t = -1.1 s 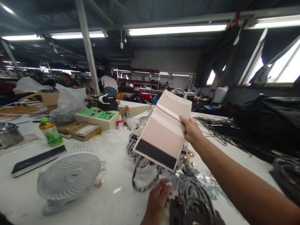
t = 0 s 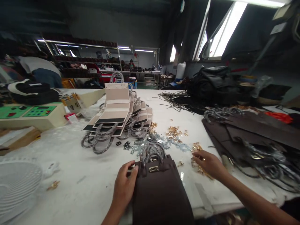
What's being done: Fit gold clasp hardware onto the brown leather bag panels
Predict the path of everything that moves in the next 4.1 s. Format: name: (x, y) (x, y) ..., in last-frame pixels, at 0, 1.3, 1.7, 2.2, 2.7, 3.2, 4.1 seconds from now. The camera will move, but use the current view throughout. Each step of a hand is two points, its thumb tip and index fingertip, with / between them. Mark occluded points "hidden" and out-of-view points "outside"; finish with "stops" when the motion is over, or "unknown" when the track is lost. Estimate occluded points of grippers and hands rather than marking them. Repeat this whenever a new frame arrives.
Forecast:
brown leather bag panel with straps: (159, 191) (159, 191) (159, 191) (159, 191) (159, 191) (159, 191) (167, 202)
small gold clasp: (194, 154) (168, 205) (170, 210) (176, 214) (173, 207) (157, 190) (174, 181)
left hand: (136, 167)/(134, 163) (171, 214)/(166, 199) (175, 215)/(170, 204) (179, 222)/(178, 212) (175, 212)/(172, 202) (143, 186)/(134, 171) (157, 184)/(156, 175)
right hand: (193, 157)/(191, 156) (175, 211)/(176, 217) (180, 215)/(176, 220) (183, 211)/(181, 218) (179, 216)/(172, 207) (159, 194)/(158, 195) (178, 183)/(175, 184)

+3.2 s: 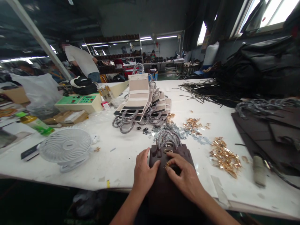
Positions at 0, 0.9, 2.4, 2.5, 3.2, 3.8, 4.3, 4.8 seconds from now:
brown leather bag panel with straps: (172, 175) (176, 178) (180, 181) stops
small gold clasp: (168, 166) (184, 162) (179, 158) stops
left hand: (156, 161)/(150, 149) (168, 160)/(168, 154) stops
right hand: (169, 169)/(169, 169) (188, 164)/(186, 165) (181, 161)/(179, 164) (180, 161)/(179, 164) (179, 160)/(178, 163) (179, 160)/(179, 162) (181, 163)/(179, 165) (181, 162)/(181, 165)

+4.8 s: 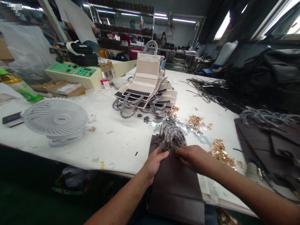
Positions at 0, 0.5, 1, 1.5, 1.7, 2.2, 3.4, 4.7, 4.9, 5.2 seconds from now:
brown leather bag panel with straps: (174, 174) (174, 175) (174, 175) (174, 176) (175, 177) (181, 179) (183, 177) (181, 178) (179, 179) (177, 178)
small gold clasp: (177, 154) (177, 153) (177, 154) (176, 152) (176, 154) (182, 155) stops
left hand: (170, 152)/(170, 145) (170, 153)/(170, 146) (169, 153)/(170, 146) (168, 154)/(170, 146) (168, 155)/(169, 146) (172, 153)/(164, 139) (168, 144)/(164, 138) (164, 147)/(168, 148) (162, 147)/(167, 147) (160, 148)/(167, 148)
right hand: (182, 157)/(181, 160) (181, 158)/(181, 160) (178, 157)/(180, 160) (177, 155)/(175, 154) (178, 157)/(175, 157) (198, 161)/(196, 150) (227, 168)/(222, 166) (212, 176)/(215, 177) (218, 176)/(219, 178) (219, 183)/(221, 182)

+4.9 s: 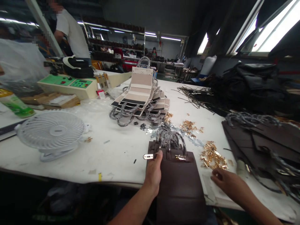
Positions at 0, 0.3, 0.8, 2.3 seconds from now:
small gold clasp: (180, 157) (180, 157) (170, 159) hidden
right hand: (214, 176)/(215, 178) (215, 183)/(217, 182) (170, 163)/(168, 160) (165, 156)/(165, 152)

